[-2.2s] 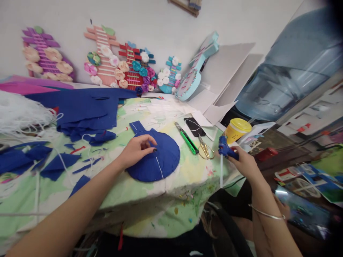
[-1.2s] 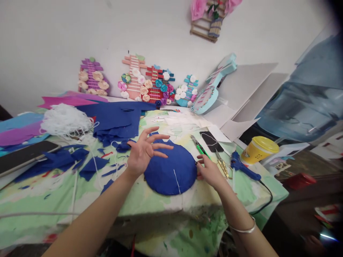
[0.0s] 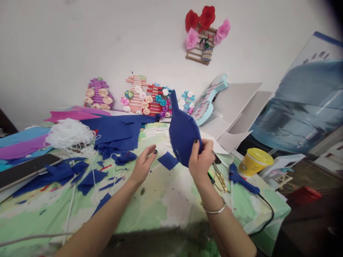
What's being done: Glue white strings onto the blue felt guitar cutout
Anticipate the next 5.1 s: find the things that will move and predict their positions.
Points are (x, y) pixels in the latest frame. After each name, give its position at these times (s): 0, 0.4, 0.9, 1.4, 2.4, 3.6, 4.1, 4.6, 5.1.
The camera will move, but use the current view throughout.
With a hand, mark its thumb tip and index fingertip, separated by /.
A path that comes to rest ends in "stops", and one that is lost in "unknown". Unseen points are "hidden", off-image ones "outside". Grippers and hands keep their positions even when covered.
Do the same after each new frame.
blue felt guitar cutout: (184, 134) (161, 141) (161, 147) (163, 147) (162, 147) (165, 148) stops
left hand: (157, 150)/(157, 146) (157, 143)/(156, 145) (150, 133)/(151, 133) (155, 129)/(151, 121) (98, 96)/(108, 107) (173, 113)/(171, 98) (175, 116)/(170, 104) (175, 110)/(176, 113) (166, 112)/(166, 115)
right hand: (196, 142)/(195, 143) (152, 168)/(152, 163) (188, 142)/(186, 140) (183, 145)/(182, 146) stops

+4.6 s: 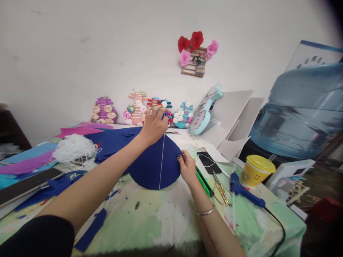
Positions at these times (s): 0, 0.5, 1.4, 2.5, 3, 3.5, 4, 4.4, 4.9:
blue felt guitar cutout: (155, 161) (156, 160) (158, 184) (157, 189) (157, 189) (157, 189) (157, 189) (157, 189) (158, 186)
white string: (208, 161) (208, 161) (207, 159) (182, 156) (155, 170) (156, 172) (157, 164) (157, 166) (160, 182)
left hand: (167, 121)/(168, 124) (156, 124)/(157, 126) (149, 168)/(147, 168) (146, 159)/(143, 161) (158, 166)/(160, 168) (160, 171)/(162, 170) (155, 161)/(155, 164) (152, 150)/(149, 153) (157, 149)/(154, 149)
right hand: (179, 156)/(176, 157) (179, 155)/(177, 156) (196, 164)/(195, 160) (185, 155)/(182, 152) (162, 168)/(162, 168) (162, 168)/(160, 168) (165, 167)/(162, 169) (169, 179)/(166, 187) (166, 213)/(160, 223)

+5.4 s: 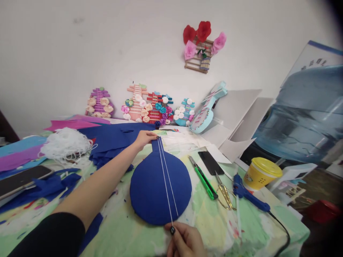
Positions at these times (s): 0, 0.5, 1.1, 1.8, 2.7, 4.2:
blue felt guitar cutout: (161, 186) (162, 182) hidden hidden (167, 196) (166, 189)
white string: (166, 182) (167, 171) (169, 171) (171, 171) stops
left hand: (162, 137)/(158, 136) (169, 107)/(166, 104) (178, 112)/(175, 108) (179, 107)/(175, 110) (177, 117)/(172, 113) (172, 129)/(176, 123)
right hand: (170, 223)/(163, 225) (166, 228)/(160, 225) (186, 160)/(190, 149) (168, 145)/(170, 140) stops

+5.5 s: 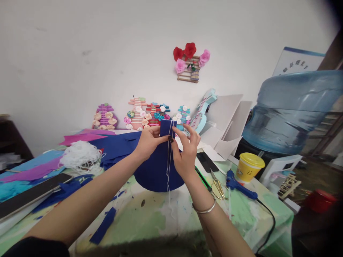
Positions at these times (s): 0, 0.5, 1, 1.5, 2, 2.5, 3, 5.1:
blue felt guitar cutout: (160, 165) (161, 165) (161, 164) (162, 164) (164, 149) (156, 168) (156, 173) (157, 172)
blue hot glue gun: (237, 186) (237, 186) (237, 186) (233, 182) (232, 181) (233, 193) (224, 225) (235, 254)
white string: (168, 166) (168, 165) (167, 165) (168, 166) (166, 172) (172, 184) (177, 192) (180, 205)
left hand: (173, 137)/(172, 128) (173, 137)/(172, 127) (172, 137)/(170, 128) (173, 139)/(171, 129) (169, 154)/(170, 150) (165, 179)/(175, 178) (165, 189)/(172, 188) (176, 196)/(176, 198)
right hand: (176, 139)/(173, 130) (175, 125)/(170, 122) (198, 137)/(195, 131) (243, 188)/(240, 184) (237, 190)/(235, 189) (230, 205)/(221, 203) (219, 236)/(210, 226) outside/(230, 251)

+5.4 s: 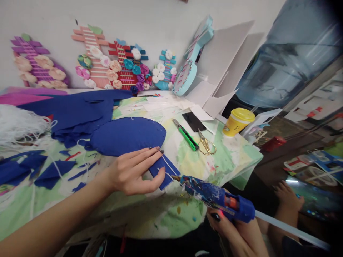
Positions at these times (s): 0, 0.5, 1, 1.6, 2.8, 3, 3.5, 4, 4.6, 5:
blue hot glue gun: (217, 197) (217, 199) (219, 201) (216, 201) (222, 205) (223, 205) (223, 193) (195, 174) (190, 173) (188, 172)
white string: (168, 175) (169, 178) (168, 178) (168, 177) (164, 165) stops
left hand: (160, 167)/(162, 168) (160, 168)/(170, 161) (161, 165)/(164, 163) (161, 167)/(161, 166) (147, 164)/(159, 160) (148, 165)/(160, 159) (153, 162)/(163, 159) (154, 164)/(163, 159) stops
right hand: (215, 218)/(214, 198) (214, 218)/(214, 197) (214, 217)/(214, 198) (211, 213)/(206, 199) unknown

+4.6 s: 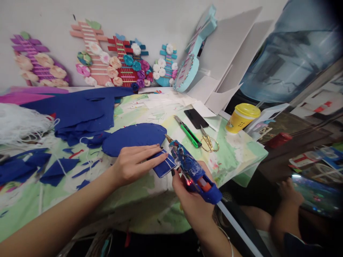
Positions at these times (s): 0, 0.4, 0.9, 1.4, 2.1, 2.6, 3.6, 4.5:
blue felt guitar cutout: (136, 140) (136, 140) (136, 140) (135, 133) stops
blue hot glue gun: (193, 171) (191, 170) (191, 171) (190, 147) (179, 129) (170, 125) (178, 145) (175, 152)
white string: (168, 163) (168, 163) (168, 164) (164, 159) (154, 157) (150, 162) stops
left hand: (155, 163)/(166, 158) (156, 164)/(164, 159) (156, 164)/(164, 159) (150, 155)/(163, 152) (140, 153)/(155, 149) (163, 171)/(159, 187) (148, 158)/(145, 154) (146, 155)/(145, 160)
right hand: (177, 172)/(181, 173) (177, 173)/(180, 173) (177, 173)/(181, 174) (183, 159)/(185, 156) (176, 139)/(178, 136) (169, 136)/(173, 129) (178, 153)/(176, 153) (178, 160)/(182, 165)

